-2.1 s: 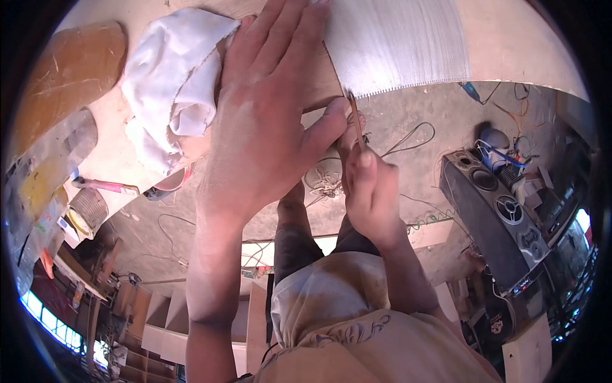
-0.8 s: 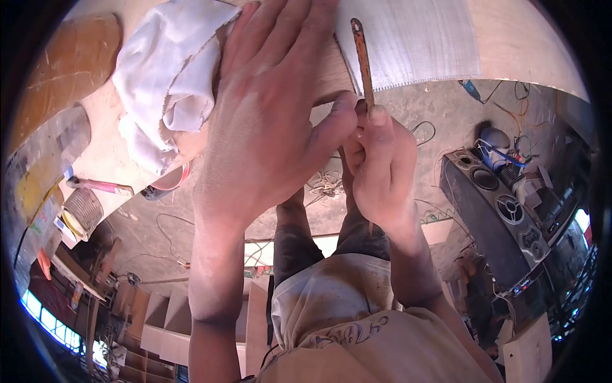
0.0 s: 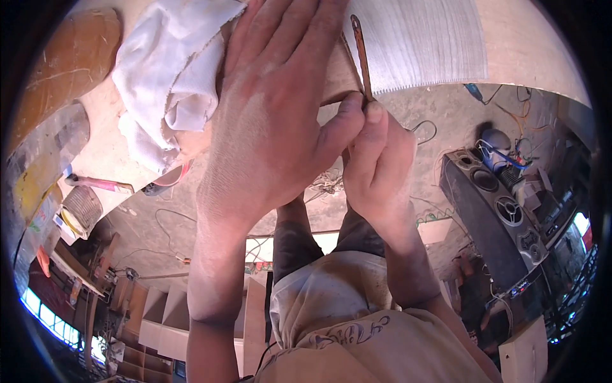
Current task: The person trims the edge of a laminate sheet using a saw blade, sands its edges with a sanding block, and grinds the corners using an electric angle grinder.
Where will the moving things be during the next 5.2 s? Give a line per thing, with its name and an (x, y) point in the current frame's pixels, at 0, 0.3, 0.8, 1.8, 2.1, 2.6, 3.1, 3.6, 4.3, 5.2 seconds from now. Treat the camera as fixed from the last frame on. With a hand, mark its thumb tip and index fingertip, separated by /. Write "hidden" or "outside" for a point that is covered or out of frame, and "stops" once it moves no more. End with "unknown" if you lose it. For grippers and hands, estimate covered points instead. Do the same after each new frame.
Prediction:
thin rusty saw blade: (366, 84) (368, 91) (368, 113) (451, 256) (456, 269) (559, 276) hidden (535, 368) (535, 363) hidden
right hand: (363, 107)/(340, 125) (360, 115)/(343, 132) (368, 135)/(350, 153) (401, 264)/(394, 270) (485, 240)/(480, 242) (556, 280)/(555, 275) unknown

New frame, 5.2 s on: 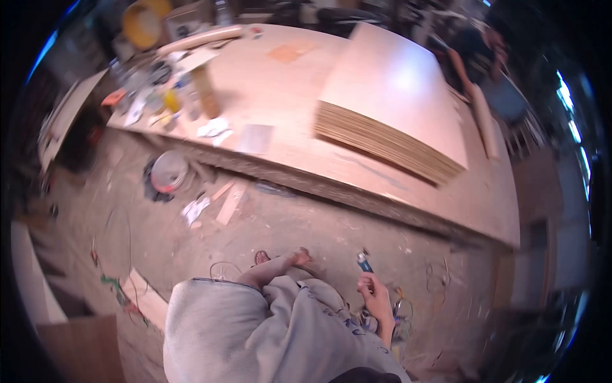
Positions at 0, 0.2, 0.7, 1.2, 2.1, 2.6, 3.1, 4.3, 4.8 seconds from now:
grey wood-grain laminate sheet: (254, 139) (254, 139) (258, 143) (165, 180) (118, 282) (90, 229) (88, 244) (73, 166) (77, 110)
glass mug of yellow drink: (172, 100) (172, 100) (172, 100) (172, 100) (152, 95) (68, 134) (50, 139) (65, 90) (82, 67)
black drinking straw: hidden hidden (159, 96) (159, 96) (144, 90) (58, 133) (44, 135) (60, 88) (78, 64)
left hand: (305, 265)/(308, 262) (255, 256)/(253, 254) (167, 268)/(170, 270) (146, 176)/(155, 177) (104, 271)/(108, 270) (81, 210)/(84, 213) (82, 231)/(86, 232) (76, 148)/(77, 150) (83, 121)/(83, 121)
right hand: (359, 286)/(364, 278) (303, 231)/(310, 220) (253, 149)/(254, 122) (153, 163)/(155, 160) (139, 100)/(150, 85) (59, 141)/(62, 125) (47, 137)/(47, 130) (62, 90)/(65, 82) (78, 67)/(82, 59)

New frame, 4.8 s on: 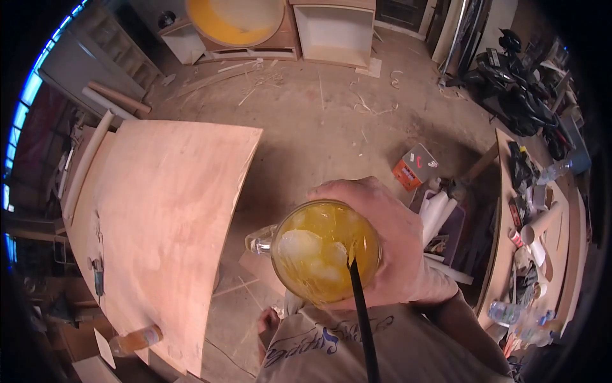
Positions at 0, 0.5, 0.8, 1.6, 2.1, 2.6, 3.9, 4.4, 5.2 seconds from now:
grey wood-grain laminate sheet: (251, 319) (249, 66) (256, 31) (238, 23) (193, 29) (175, 25) (153, 18) (156, 14) (151, 16)
glass mug of yellow drink: (325, 252) (274, 52) (266, 22) (236, 15) (192, 19) (175, 18) (157, 14) stops
black drinking straw: (362, 316) (293, 63) (279, 21) outside outside outside (156, 13) (159, 10) (153, 13)
left hand: (266, 310)/(271, 316) (233, 40)/(251, 59) (242, 15)/(246, 35) (221, 16)/(223, 28) (182, 25)/(183, 32) (166, 23)/(169, 27) (151, 15)/(153, 21) stops
right hand: (316, 290)/(321, 190) (264, 65)/(272, 26) (257, 29)/(265, 3) outside outside/(186, 1) outside/(172, 0) (154, 11)/(152, 10) (156, 7)/(155, 7) (150, 11)/(149, 10)

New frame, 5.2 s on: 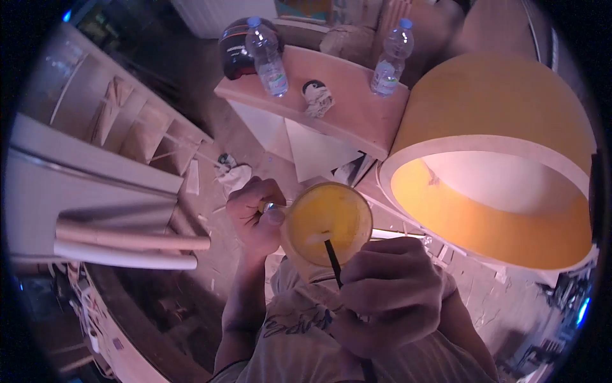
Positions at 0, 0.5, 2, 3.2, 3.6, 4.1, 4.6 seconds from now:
grey wood-grain laminate sheet: (301, 268) (286, 221) hidden outside outside outside outside
glass mug of yellow drink: (328, 225) (320, 179) (341, 118) stops
black drinking straw: (338, 276) (352, 209) hidden hidden hidden hidden hidden
wooden sanding block with red sandpaper: (115, 343) (115, 343) (115, 343) (115, 343) (115, 343) (127, 374) outside
left hand: (281, 205)/(277, 207) (288, 164)/(284, 168) (291, 279)/(289, 279) outside outside outside outside
right hand: (343, 336)/(338, 323) (306, 203)/(314, 148) (310, 191)/(309, 181) (121, 339)/(117, 335) (117, 329)/(113, 323) (125, 369)/(131, 368) outside

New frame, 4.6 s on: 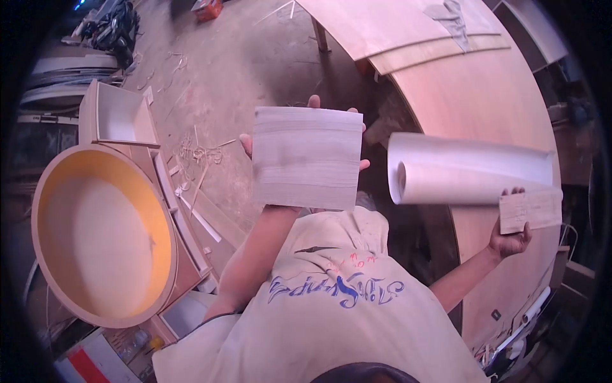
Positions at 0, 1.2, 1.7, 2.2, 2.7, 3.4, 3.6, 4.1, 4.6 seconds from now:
grey wood-grain laminate sheet: (307, 158) outside outside outside outside stops
wooden sanding block with red sandpaper: (529, 211) outside outside outside (278, 3) (277, 2) outside (288, 13) outside
left hand: (236, 137)/(319, 96) outside outside outside outside (291, 1)/(301, 7) stops
right hand: (524, 220)/(526, 194) outside outside outside (273, 2)/(289, 19) (280, 9)/(285, 22) (283, 5)/(291, 18) (291, 16)/(303, 29) (278, 7)/(285, 20)

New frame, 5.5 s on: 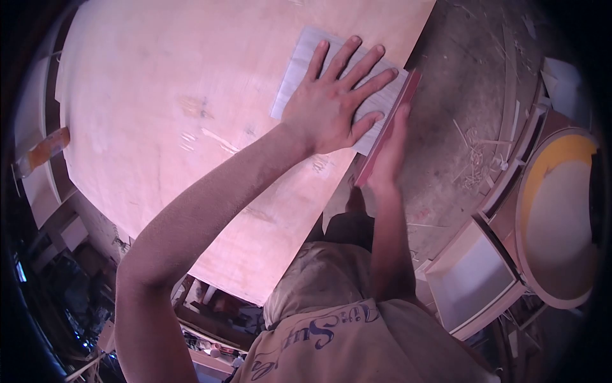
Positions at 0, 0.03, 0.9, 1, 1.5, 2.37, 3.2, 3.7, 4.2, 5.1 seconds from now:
grey wood-grain laminate sheet: (339, 90) (340, 89) (353, 94) (348, 106) (178, 108) (130, 126) (308, 142) (325, 157) (321, 156) (320, 159)
wooden sanding block with red sandpaper: (388, 127) (385, 137) (410, 149) (402, 173) (388, 200) (384, 200) (425, 180) (373, 188) (342, 204) (384, 183)
left hand: (377, 112)/(395, 72) (377, 113)/(395, 72) (368, 115)/(343, 37) (366, 128)/(319, 36) (172, 94)/(129, 51) (111, 95)/(68, 86) (311, 126)/(279, 67) (345, 139)/(318, 88) (351, 149)/(321, 92) (340, 142)/(316, 90)
right hand: (409, 107)/(390, 91) (405, 117)/(388, 100) (432, 138)/(414, 129) (420, 160)/(403, 153) (394, 194)/(381, 187) (394, 193)/(381, 189) (416, 182)/(439, 138) (370, 214)/(371, 179) (350, 224)/(333, 205) (372, 212)/(384, 173)

